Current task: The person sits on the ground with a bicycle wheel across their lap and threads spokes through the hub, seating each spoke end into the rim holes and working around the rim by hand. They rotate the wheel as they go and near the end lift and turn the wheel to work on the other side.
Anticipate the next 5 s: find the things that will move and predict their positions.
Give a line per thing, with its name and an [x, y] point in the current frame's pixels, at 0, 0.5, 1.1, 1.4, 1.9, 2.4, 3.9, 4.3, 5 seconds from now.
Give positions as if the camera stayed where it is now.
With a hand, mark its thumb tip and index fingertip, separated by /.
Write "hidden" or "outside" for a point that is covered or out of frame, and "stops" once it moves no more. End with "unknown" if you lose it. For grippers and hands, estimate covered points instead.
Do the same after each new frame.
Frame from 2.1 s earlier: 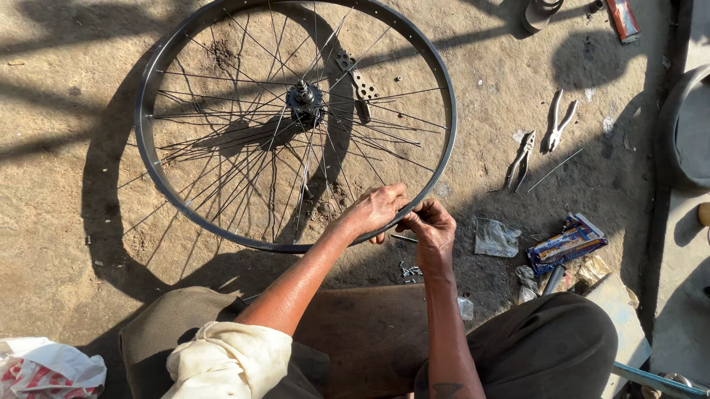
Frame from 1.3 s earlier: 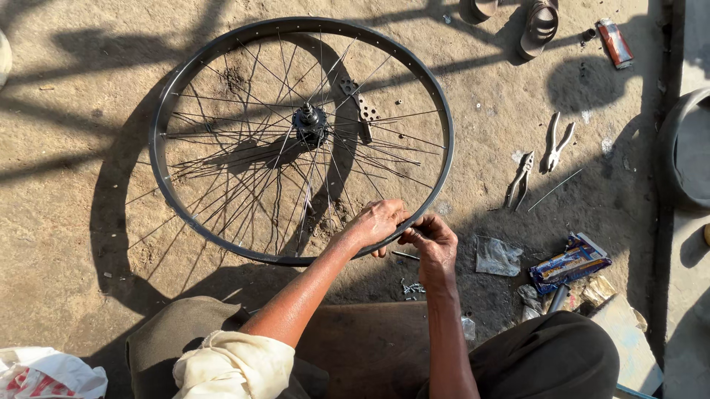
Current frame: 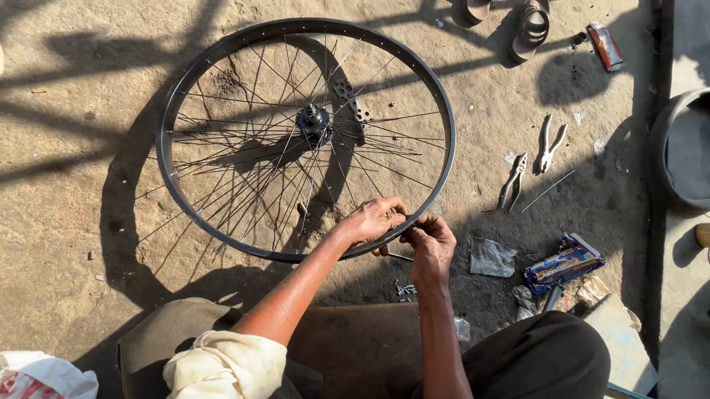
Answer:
black spoked bicycle wheel: [309, 133] [306, 134] [306, 134] [308, 135] [321, 144] [325, 147] [400, 93] [475, 168] [497, 211]
left hand: [404, 218]/[403, 218] [404, 208]/[406, 217] [396, 211]/[396, 222] [398, 222]/[394, 216] [153, 121]/[152, 135] [178, 113]/[165, 121] outside [370, 126]/[309, 56] [476, 203]/[505, 98]
right hand: [413, 224]/[415, 220] [414, 220]/[417, 218] [418, 218]/[418, 215] [412, 220]/[420, 209] [426, 217]/[426, 219] [442, 199]/[434, 207] [431, 176]/[428, 168] [637, 94]/[608, 83] [589, 154]/[581, 154]

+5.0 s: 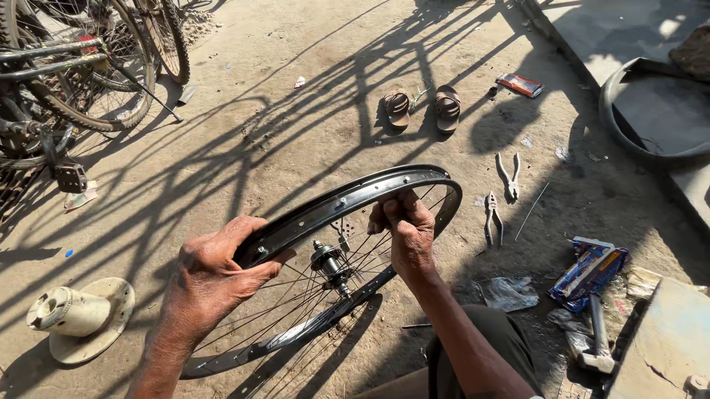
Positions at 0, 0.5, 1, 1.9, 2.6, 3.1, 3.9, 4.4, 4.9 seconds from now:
black spoked bicycle wheel: [326, 264] [301, 281] [302, 288] [301, 274] [311, 271] [272, 307] [318, 290] [309, 285] [311, 289]
left hand: [280, 268]/[272, 223] [293, 286]/[272, 258] [305, 285]/[274, 243] [325, 181]/[328, 188] [260, 235]/[258, 247] [308, 270]/[282, 232] [284, 309]/[270, 275] [270, 307]/[255, 275] [269, 322]/[249, 293]
right hand: [392, 207]/[388, 209] [344, 238]/[338, 227] [353, 248]/[343, 229] [326, 238]/[320, 223] [400, 220]/[402, 205] [346, 236]/[337, 234] [354, 269]/[350, 264] [343, 263]/[333, 264] [344, 287]/[339, 282]

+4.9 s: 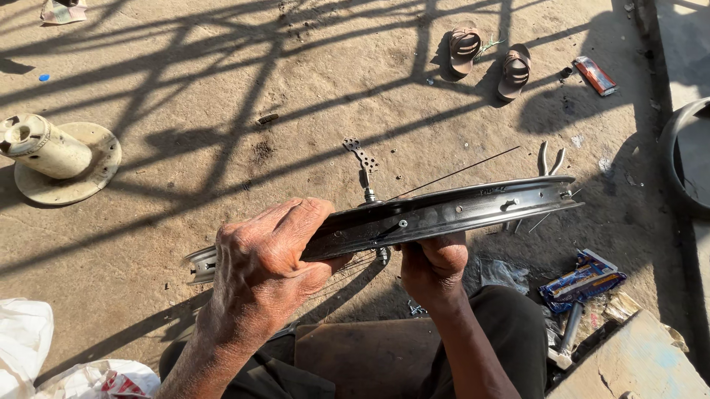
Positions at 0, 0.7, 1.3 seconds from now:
left hand: [337, 253]/[328, 215] [371, 231]/[360, 182] [349, 195]/[333, 157]
right hand: [398, 234]/[402, 229] [396, 240]/[396, 229] [448, 217]/[445, 206]

